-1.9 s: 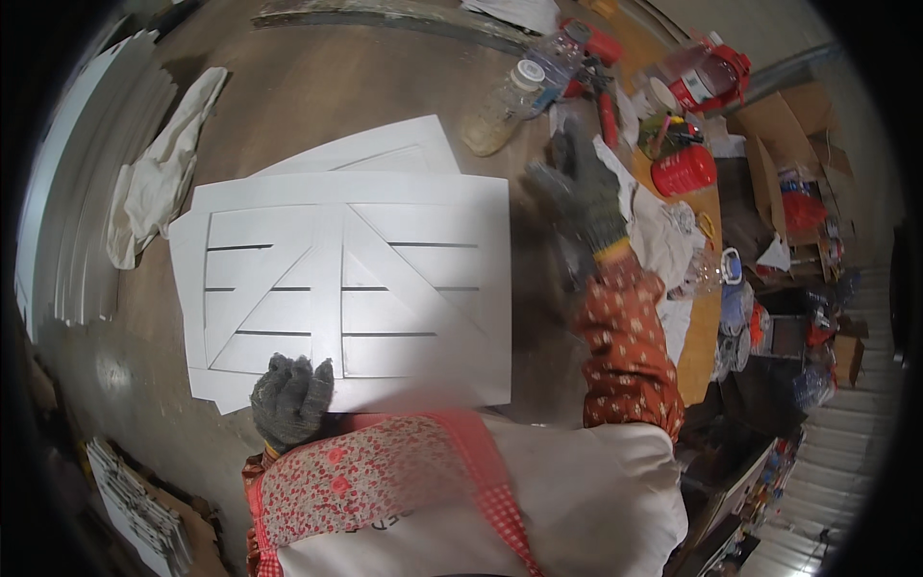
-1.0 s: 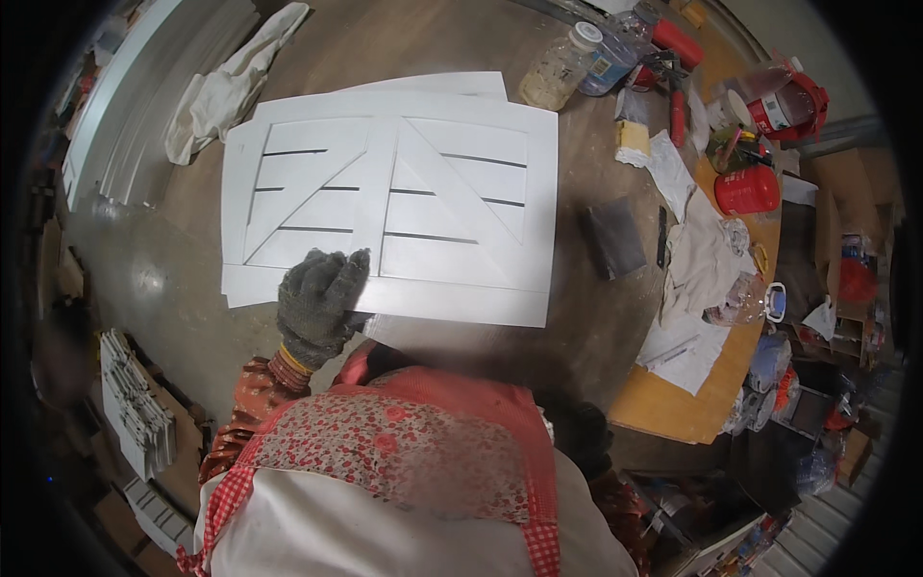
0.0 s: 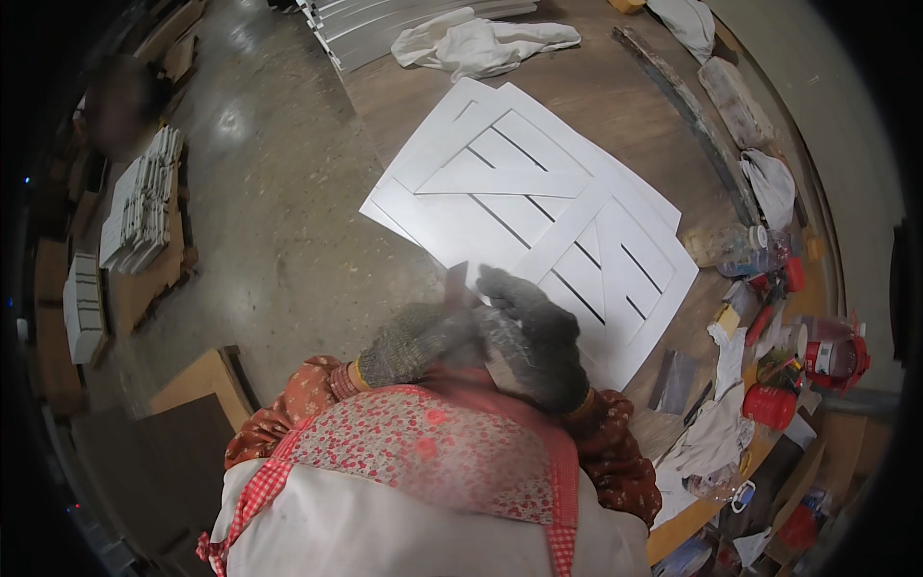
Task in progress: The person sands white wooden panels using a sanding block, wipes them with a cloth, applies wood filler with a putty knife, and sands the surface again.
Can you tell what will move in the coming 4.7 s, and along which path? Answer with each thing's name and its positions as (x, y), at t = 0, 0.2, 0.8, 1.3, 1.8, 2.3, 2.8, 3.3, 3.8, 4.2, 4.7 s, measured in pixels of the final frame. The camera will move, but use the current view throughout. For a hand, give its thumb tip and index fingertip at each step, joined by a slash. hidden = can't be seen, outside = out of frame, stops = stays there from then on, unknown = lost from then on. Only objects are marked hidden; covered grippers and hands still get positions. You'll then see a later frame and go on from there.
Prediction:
white wooden panel with diagonal braces: (548, 238) (548, 238) (548, 238) (549, 211) (542, 208) stops
metal scraper blade: (460, 288) (463, 269) (475, 222) (457, 215) (441, 214) (436, 214) (433, 223) stops
left hand: (463, 348)/(475, 318) (462, 328)/(480, 326) (402, 286)/(421, 254) (399, 216)/(387, 185) (393, 215)/(390, 188) (389, 214)/(386, 186) (389, 219)/(376, 189) (389, 216)/(377, 185) (388, 218)/(378, 191) stops
right hand: (496, 306)/(493, 272) (461, 311)/(461, 282) (454, 259)/(469, 223) (472, 229)/(471, 222) (461, 222)/(463, 215) (460, 223)/(462, 214) (455, 232)/(458, 227) (459, 219)/(461, 214) (464, 228)/(455, 219) (470, 227)/(470, 217) (464, 221)/(465, 217)

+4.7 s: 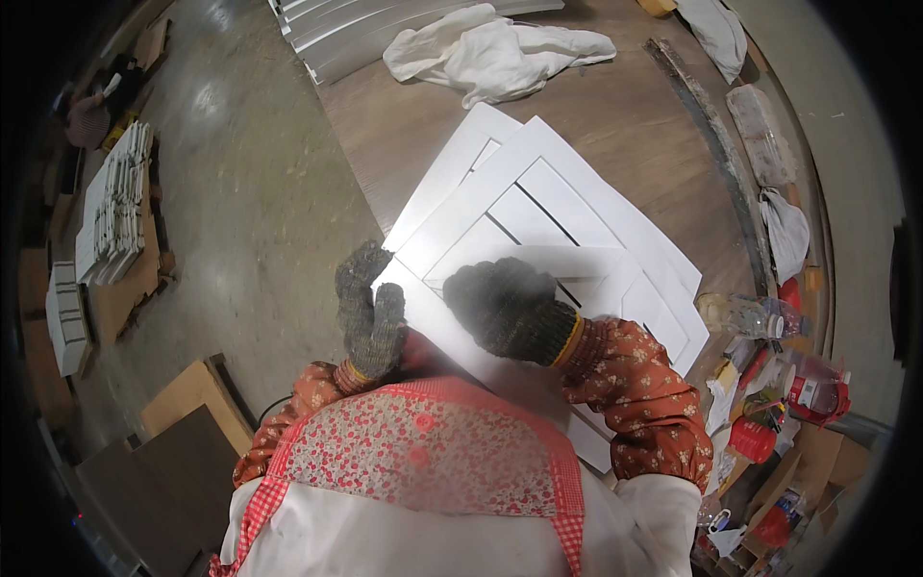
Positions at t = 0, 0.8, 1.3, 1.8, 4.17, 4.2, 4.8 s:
white wooden panel with diagonal braces: (560, 264) (562, 262) (559, 260) (559, 262) (537, 281) stops
white wiping cloth: (492, 53) (492, 53) (492, 53) (492, 53) (514, 50) (518, 52) (499, 20)
left hand: (388, 289)/(379, 255) (392, 288)/(381, 251) (393, 290)/(388, 258) (392, 290)/(387, 256) (475, 81)/(475, 50) (475, 81)/(475, 51) outside
right hand: (477, 287)/(478, 282) (481, 285)/(480, 275) (473, 299)/(492, 299) (448, 302)/(458, 294) (536, 110)/(539, 119) (536, 107)/(541, 116) (554, 157)/(565, 164)

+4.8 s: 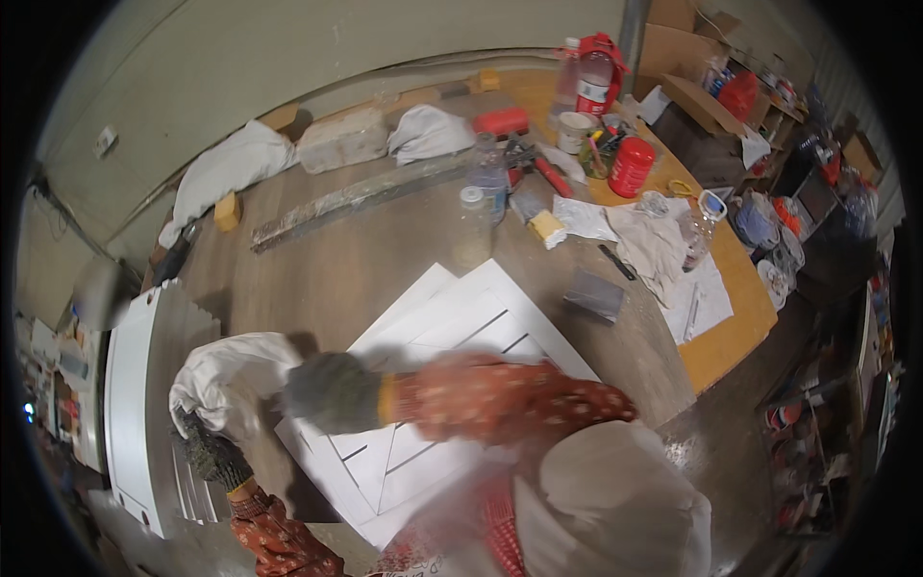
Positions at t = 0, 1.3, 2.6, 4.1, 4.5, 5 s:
metal scraper blade: hidden hidden (643, 252) (672, 299) (658, 311) (661, 309)
white wiping cloth: (228, 375) (264, 348) stops
plastic bag of white filler: (583, 219) (596, 221) (623, 293) (652, 300) (639, 300) (646, 295)
left hand: (201, 418)/(183, 408) (572, 229)/(569, 216) (609, 282)/(610, 276) (650, 322)/(640, 294) (654, 334)/(650, 321) (667, 337)/(662, 319)
right hand: (310, 411)/(317, 401) (653, 216)/(653, 217) (666, 281)/(656, 259) (671, 316)/(669, 307) (655, 332)/(654, 319) (659, 338)/(656, 321)

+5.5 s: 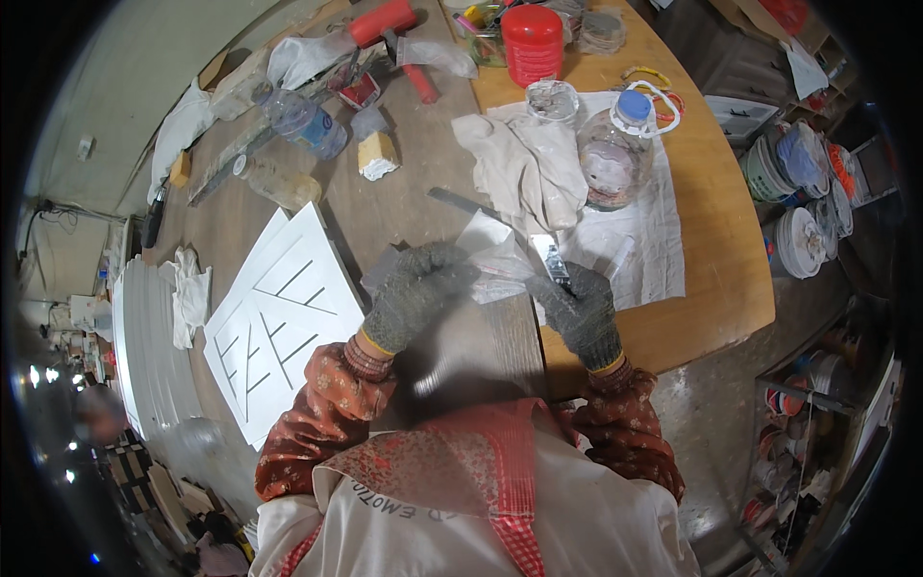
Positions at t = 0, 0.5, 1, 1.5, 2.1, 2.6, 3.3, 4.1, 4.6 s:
metal scraper blade: (552, 263) (514, 292) hidden hidden hidden (484, 300) (511, 304) (522, 286) (541, 285)
plastic bag of white filler: (490, 257) (493, 262) (503, 254) (502, 256) (500, 267) (482, 289) (489, 289) (494, 314) (462, 271)
left hand: (470, 282)/(471, 267) (478, 280)/(476, 260) (473, 270)/(469, 251) (471, 271)/(474, 245) (470, 271)/(479, 244) (447, 280)/(454, 257) (454, 288)/(464, 267) (470, 371)/(493, 279) (467, 290)/(478, 251)
right hand: (531, 289)/(533, 287) (526, 314)/(537, 308) (514, 293)/(526, 278) (526, 280)/(533, 271) (513, 292)/(522, 285) (507, 325)/(497, 309) (545, 341)/(533, 316) (524, 335)/(519, 308) (539, 331)/(536, 309)

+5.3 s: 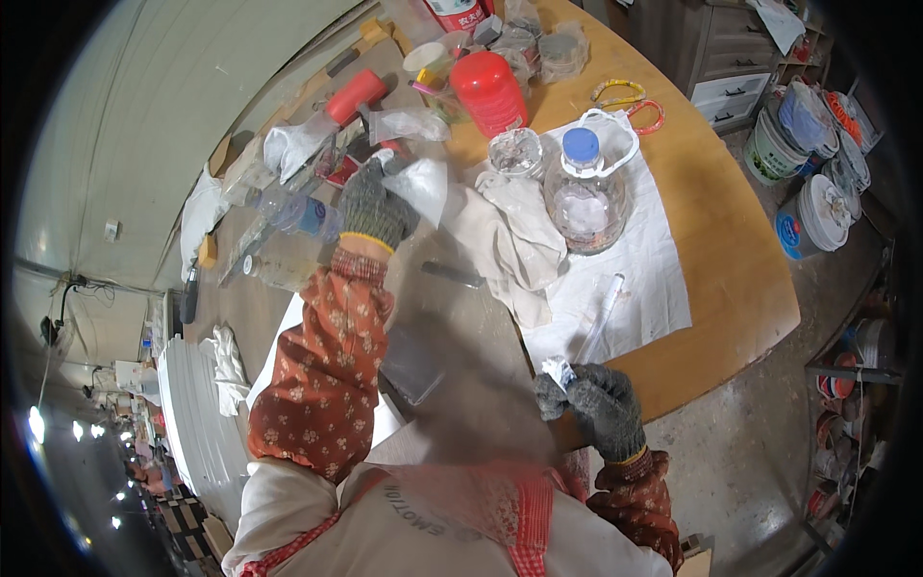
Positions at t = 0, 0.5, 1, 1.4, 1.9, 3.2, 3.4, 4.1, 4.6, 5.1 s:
white wooden panel with diagonal braces: (278, 353) (278, 353) (278, 353) (278, 353) (318, 401) (327, 421) (328, 410) (336, 405) stops
metal scraper blade: (561, 375) (575, 363) (396, 376) (305, 449) (344, 435) (359, 460) (378, 459) (375, 471) (378, 478) (368, 485)
plastic bag of white filler: (418, 188) (433, 172) stops
left hand: (411, 183)/(405, 163) (437, 166)/(428, 157) (321, 387)/(321, 377) (320, 503)/(319, 497) (291, 447)/(271, 443) (367, 495)/(368, 481) (386, 484)/(381, 473) (400, 485)/(380, 473) (395, 488)/(369, 481) (398, 484)/(368, 478)
right hand: (570, 386)/(552, 378) (576, 386)/(564, 388) (417, 402)/(430, 406) (310, 454)/(315, 455) (358, 451)/(351, 442) (374, 461)/(360, 457) (389, 459)/(376, 454) (391, 476)/(373, 463) (388, 475)/(378, 464) (373, 483)/(367, 475)

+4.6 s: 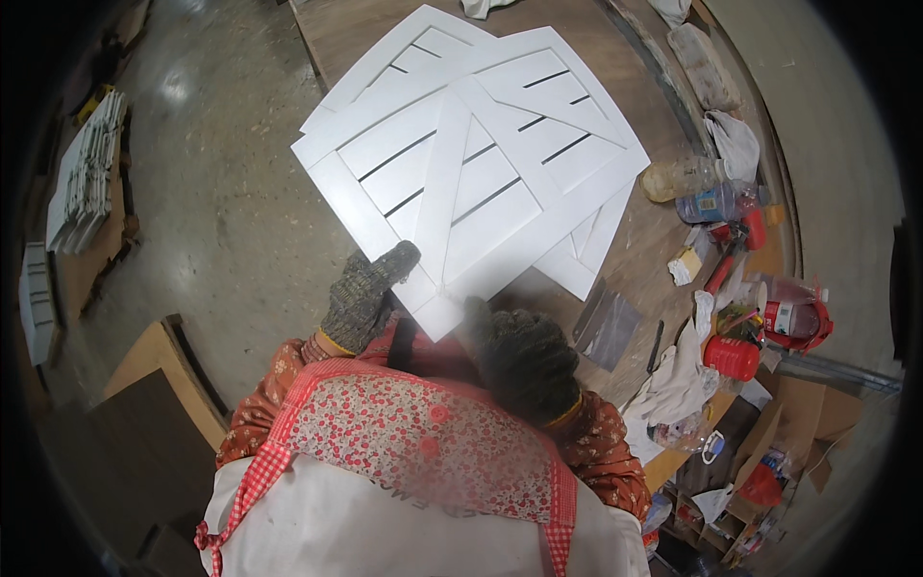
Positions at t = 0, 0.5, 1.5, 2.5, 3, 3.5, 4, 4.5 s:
white wooden panel with diagonal braces: (479, 159) (479, 160) (475, 159) (474, 153) (472, 153) (466, 151) (466, 148) (461, 156)
metal scraper blade: (457, 300) (461, 305) (496, 300) (434, 266) (426, 273) (428, 255) (427, 254) (429, 235)
left hand: (405, 293)/(412, 258) (410, 294)/(413, 254) (403, 288)/(397, 238) (353, 228)/(382, 213) (354, 251)/(355, 227) (365, 268)/(343, 228) (366, 273)/(342, 228) (295, 224)/(323, 211)
right hand: (485, 329)/(487, 304) (487, 328)/(482, 304) (514, 319)/(503, 309) (459, 297)/(462, 277) (446, 289)/(463, 295) (455, 287)/(455, 273) (454, 285)/(461, 268) (462, 278)/(463, 255)

